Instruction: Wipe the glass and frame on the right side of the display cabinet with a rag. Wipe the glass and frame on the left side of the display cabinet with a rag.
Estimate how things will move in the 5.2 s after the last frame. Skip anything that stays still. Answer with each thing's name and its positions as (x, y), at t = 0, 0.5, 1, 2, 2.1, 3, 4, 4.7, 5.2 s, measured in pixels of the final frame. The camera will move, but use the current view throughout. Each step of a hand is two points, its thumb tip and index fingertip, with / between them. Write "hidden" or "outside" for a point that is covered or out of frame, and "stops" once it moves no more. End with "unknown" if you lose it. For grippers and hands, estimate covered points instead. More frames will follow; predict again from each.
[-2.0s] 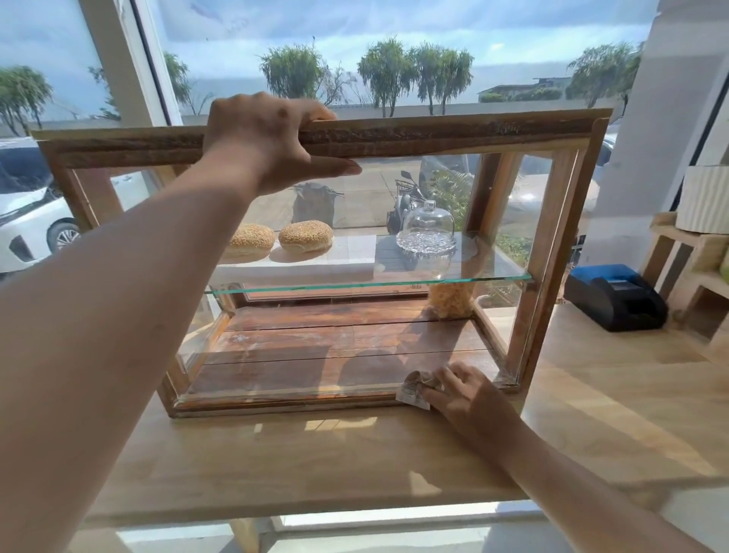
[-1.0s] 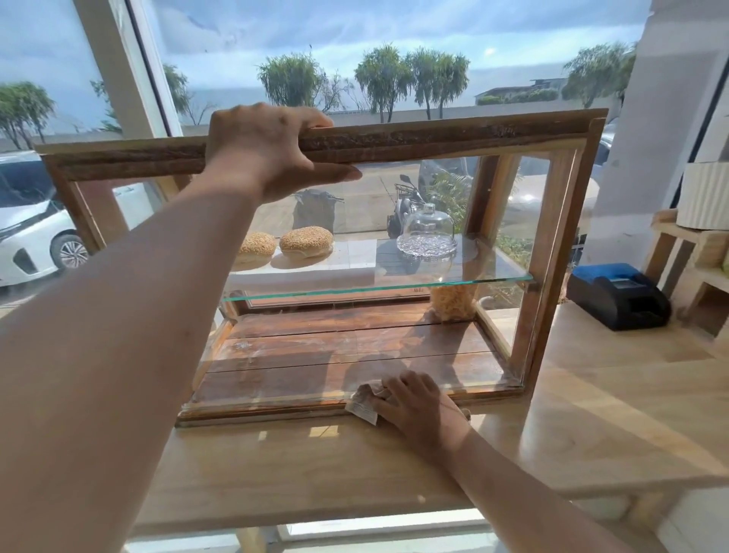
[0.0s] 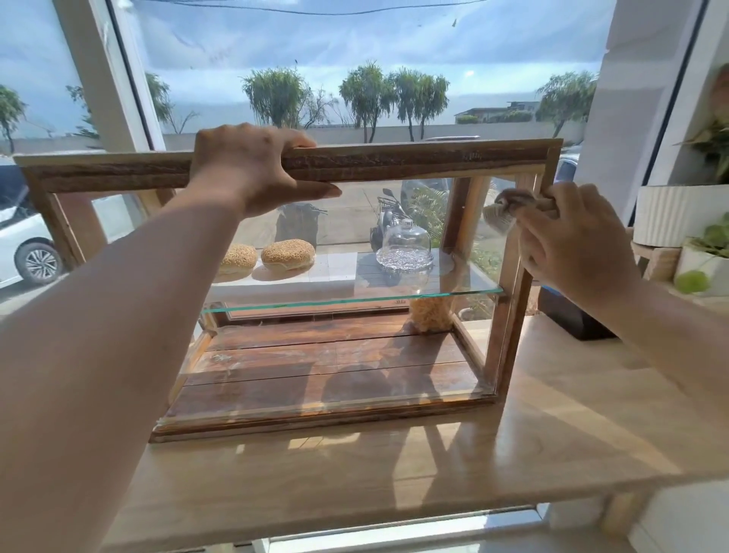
beige cloth rag: (511, 209) (477, 398) (481, 195) (426, 265) (417, 332) (324, 289) (352, 440) (401, 438) (297, 462)
left hand: (345, 184)/(313, 141) (347, 185)/(315, 140) (345, 185)/(317, 138) (345, 183)/(317, 139) (345, 182)/(317, 140) (310, 138)/(307, 137) (316, 240)/(298, 197) (406, 462)/(402, 420) (301, 489)/(297, 450)
right hand: (532, 225)/(535, 207) (511, 426)/(487, 400) (513, 197)/(497, 181) (447, 274)/(431, 249) (435, 338)/(413, 323) (344, 285)/(327, 270) (362, 458)/(370, 405) (437, 438)/(430, 424) (360, 471)/(359, 453)

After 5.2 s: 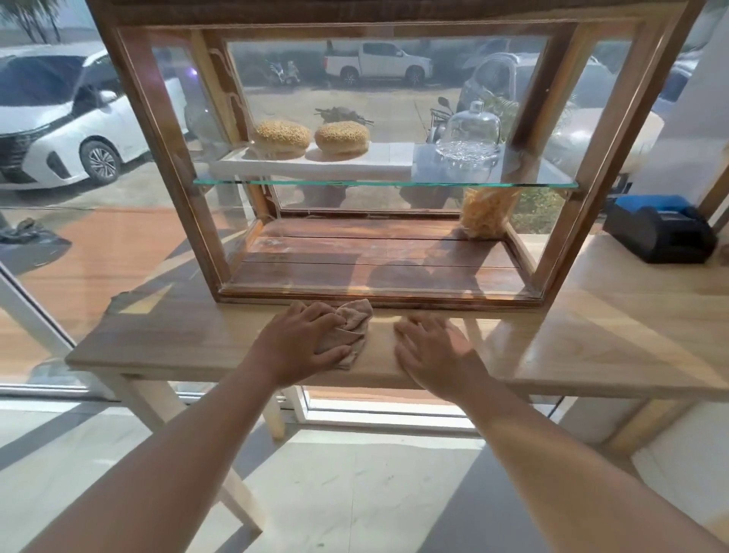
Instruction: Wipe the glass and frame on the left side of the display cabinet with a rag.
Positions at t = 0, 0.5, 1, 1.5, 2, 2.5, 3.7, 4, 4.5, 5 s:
beige cloth rag: (344, 330) (334, 327) (335, 301) (338, 101) (312, 112) (335, 163) (329, 178) (282, 61) (246, 127) (259, 142)
left hand: (347, 349)/(343, 322) (341, 343)/(337, 316) (349, 319)/(342, 305) (343, 137)/(329, 99) (311, 143)/(299, 105) (338, 179)/(336, 149) (321, 184)/(330, 169) (275, 83)/(261, 48) (245, 149)/(230, 118) (270, 167)/(243, 128)
right hand: (400, 344)/(400, 332) (383, 125)/(385, 118) (371, 14)/outside outside (363, 41)/outside (363, 37)/outside stops

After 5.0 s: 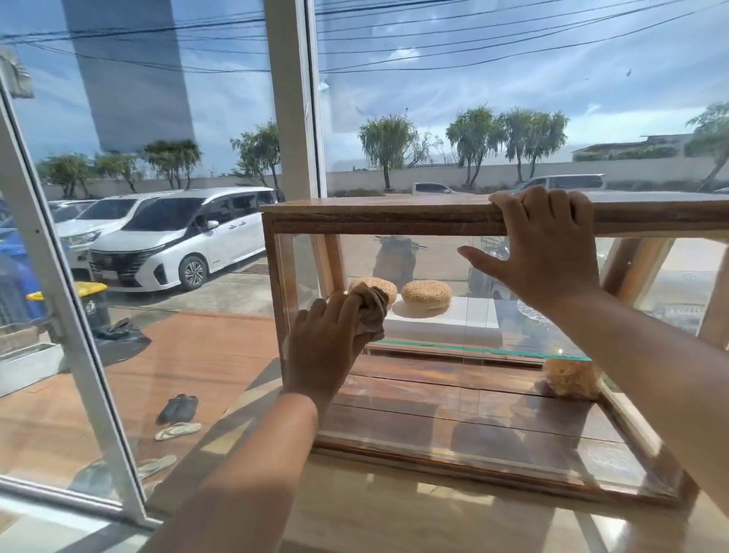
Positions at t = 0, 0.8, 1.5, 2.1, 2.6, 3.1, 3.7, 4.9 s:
beige cloth rag: (364, 310) (305, 254) (382, 273) (387, 264) (438, 291) (342, 290) (428, 326) (329, 340)
left hand: (370, 331)/(353, 300) (313, 251)/(282, 245) (376, 291)/(371, 265) (403, 272)/(374, 257) (434, 309)/(431, 282) (357, 311)/(332, 291) (431, 337)/(424, 320) (350, 351)/(327, 341)

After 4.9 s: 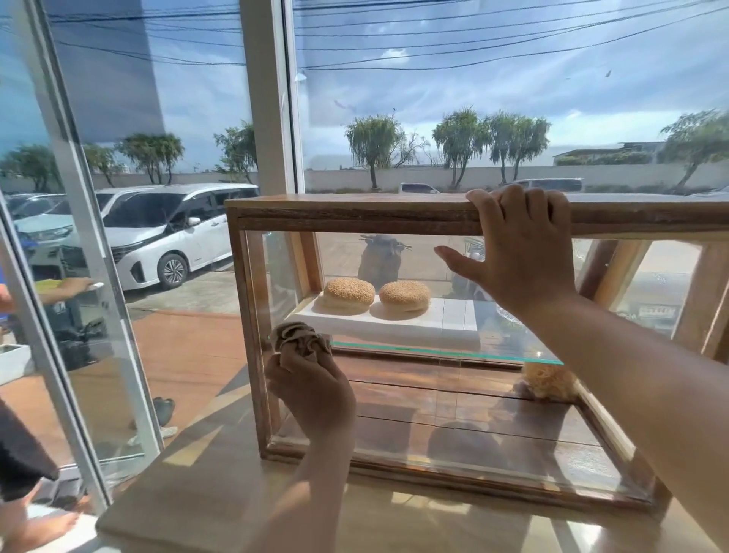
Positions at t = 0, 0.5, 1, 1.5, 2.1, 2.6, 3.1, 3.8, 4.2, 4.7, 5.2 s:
beige cloth rag: (301, 343) (429, 362) (303, 357) (416, 378) (427, 386) (428, 346) (408, 438) (383, 433) (361, 407) (299, 356) (292, 397)
left hand: (323, 356)/(299, 345) (425, 377)/(427, 362) (306, 374)/(288, 356) (430, 400)/(410, 379) (420, 402)/(425, 385) (426, 364)/(424, 338) (397, 443)/(410, 442) (366, 430)/(382, 431) (350, 413)/(360, 405) (308, 369)/(284, 348) (291, 385)/(268, 390)

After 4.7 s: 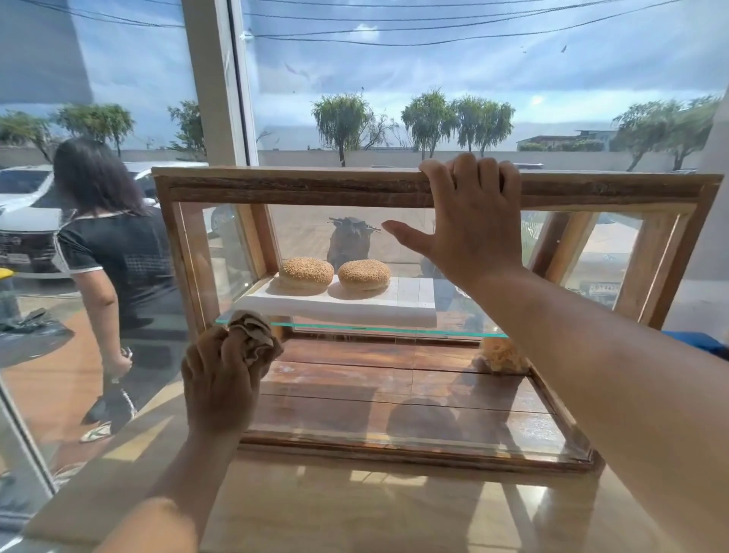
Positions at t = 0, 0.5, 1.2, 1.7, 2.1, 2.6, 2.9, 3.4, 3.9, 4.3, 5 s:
beige cloth rag: (251, 340) (245, 382) (246, 383) (219, 222) (239, 376) (210, 220) (235, 361) (218, 214) (286, 406) (269, 226) (323, 262)
left hand: (260, 353)/(233, 332) (242, 370)/(218, 377) (250, 377)/(229, 380) (225, 222)/(193, 217) (248, 383)/(221, 379) (216, 215)/(187, 213) (244, 367)/(219, 362) (219, 217)/(189, 212) (292, 407)/(275, 402) (276, 232)/(247, 225) (339, 272)/(309, 256)

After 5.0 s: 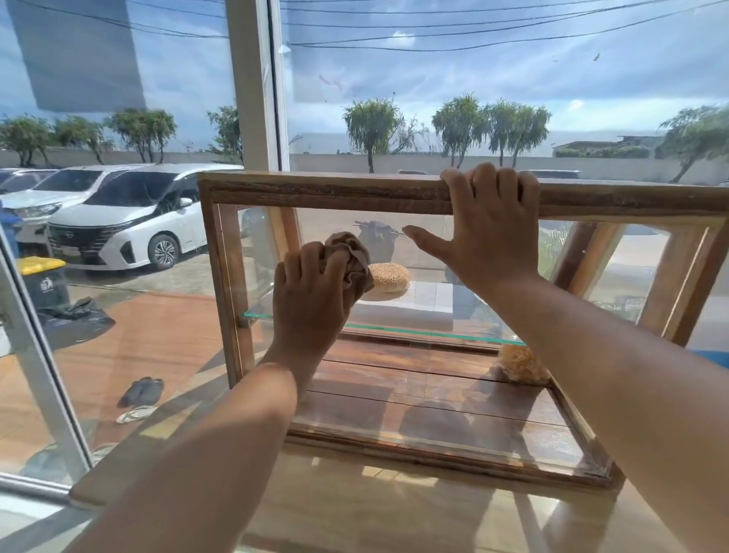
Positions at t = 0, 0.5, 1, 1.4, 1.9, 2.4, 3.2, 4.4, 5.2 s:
beige cloth rag: (345, 262) (361, 238) (388, 404) (377, 235) (393, 296) (383, 429) (434, 477) (444, 507) (475, 525)
left hand: (359, 273)/(332, 256) (362, 250)/(349, 231) (377, 402)/(388, 397) (389, 243)/(363, 221) (395, 308)/(386, 285) (384, 467)/(389, 433) (425, 433)/(437, 441) (431, 452)/(424, 461) (468, 500)/(462, 472)
right hand: (413, 220)/(461, 182) (414, 220)/(462, 182) (413, 220)/(459, 182) (429, 211)/(454, 170) (429, 225)/(464, 178) (428, 224)/(464, 178) (459, 463)/(448, 440) (468, 483)/(494, 471) (477, 479)/(477, 464)

